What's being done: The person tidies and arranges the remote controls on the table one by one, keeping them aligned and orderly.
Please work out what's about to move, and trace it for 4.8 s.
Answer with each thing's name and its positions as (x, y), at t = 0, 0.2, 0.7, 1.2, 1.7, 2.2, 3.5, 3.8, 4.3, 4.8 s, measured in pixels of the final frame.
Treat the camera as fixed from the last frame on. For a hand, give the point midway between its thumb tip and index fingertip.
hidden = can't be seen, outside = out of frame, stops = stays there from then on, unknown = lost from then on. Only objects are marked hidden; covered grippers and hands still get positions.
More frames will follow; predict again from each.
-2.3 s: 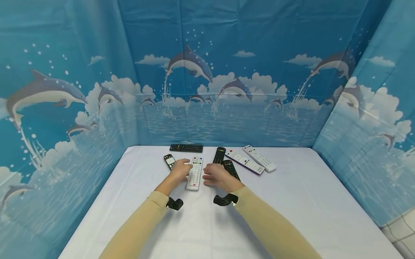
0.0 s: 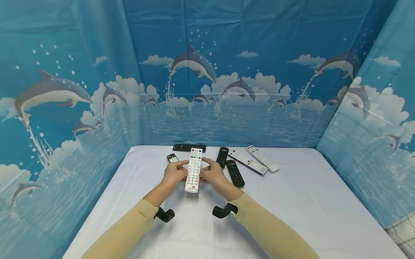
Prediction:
white remote with red logo: (194, 170) (189, 170) (171, 176) (149, 186) (141, 199) (139, 201) stops
left hand: (194, 167) (190, 168) (172, 173) (149, 182) (142, 193) (140, 195) (141, 194) (140, 190) (144, 170) (160, 151)
right hand: (207, 166) (203, 166) (186, 171) (166, 180) (159, 191) (154, 196) (154, 197) (154, 193) (157, 171) (172, 150)

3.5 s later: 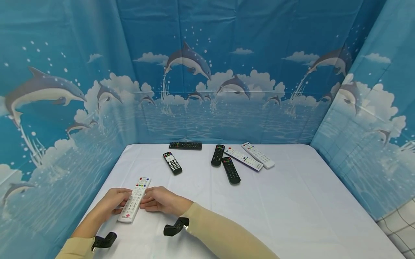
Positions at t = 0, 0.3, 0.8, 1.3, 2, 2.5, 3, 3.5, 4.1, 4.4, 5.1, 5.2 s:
black remote with white buttons: (172, 163) (172, 163) (172, 163) (172, 163) (172, 163) (172, 161) (173, 161) (174, 159) (170, 157) (166, 159) (157, 176) (155, 181)
left hand: (137, 192) (137, 189) (140, 168) (156, 149) (170, 160) (175, 162) (178, 165) (178, 163) (171, 161) (168, 162) (158, 179) (157, 182)
right hand: (151, 195) (150, 191) (153, 169) (168, 148) (189, 156) (187, 163) (187, 164) (186, 161) (182, 157) (178, 159) (168, 178) (167, 182)

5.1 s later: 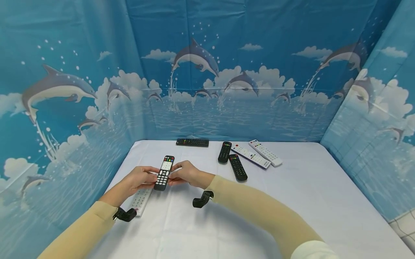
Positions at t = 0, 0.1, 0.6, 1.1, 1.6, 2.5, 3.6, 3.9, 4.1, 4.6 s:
black remote with white buttons: (165, 173) (163, 177) (161, 189) (161, 194) stops
left hand: (165, 175) (164, 178) (162, 190) (161, 192) (163, 191) (177, 162) (191, 142) (195, 141) (195, 141) (191, 144)
right hand: (175, 174) (175, 178) (173, 187) (175, 187) (175, 187) (189, 162) (208, 141) (208, 144) (209, 146) (208, 149)

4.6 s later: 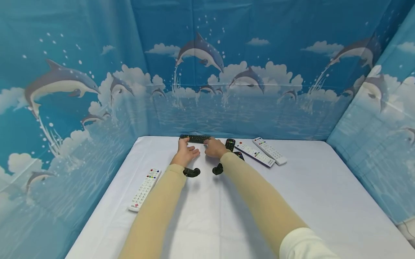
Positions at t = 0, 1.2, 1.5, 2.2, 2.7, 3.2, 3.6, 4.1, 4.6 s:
long black remote: (195, 139) (195, 145) (196, 147) (194, 142) (192, 141) (192, 146) (190, 153) (188, 166) (184, 180)
left hand: (194, 141) (197, 145) (199, 147) (195, 143) (195, 142) (195, 147) (192, 155) (189, 166) (184, 179)
right hand: (211, 146) (208, 146) (207, 149) (203, 142) (202, 140) (201, 143) (200, 150) (198, 163) (195, 176)

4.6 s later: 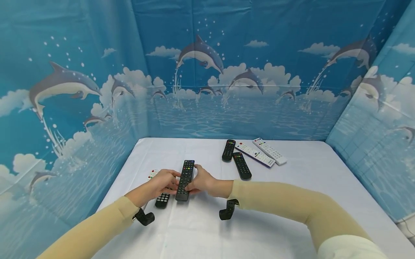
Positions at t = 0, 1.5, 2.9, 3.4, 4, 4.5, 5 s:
long black remote: (185, 181) (185, 192) (187, 201) stops
left hand: (185, 179) (185, 189) (211, 158) (217, 147) (221, 142) (222, 144) (223, 149)
right hand: (196, 176) (197, 188) (218, 157) (232, 151) (240, 148) (236, 149) (232, 151)

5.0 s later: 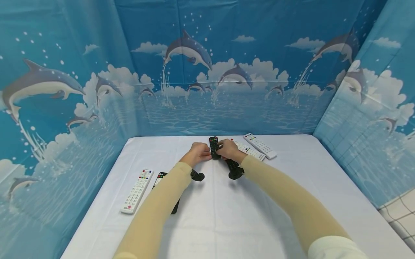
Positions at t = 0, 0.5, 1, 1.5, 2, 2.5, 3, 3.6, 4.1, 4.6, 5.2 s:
rounded black remote: (215, 147) (213, 148) (212, 148) (211, 149) (211, 151) (210, 154) (207, 161) (204, 170) (200, 178) (197, 188) (198, 189)
left hand: (214, 146) (216, 149) (215, 149) (215, 148) (215, 149) (213, 154) (210, 160) (207, 169) (202, 176) (200, 182) (200, 183)
right hand: (223, 148) (222, 149) (220, 148) (220, 147) (220, 149) (219, 152) (216, 158) (214, 165) (211, 172) (208, 181) (208, 183)

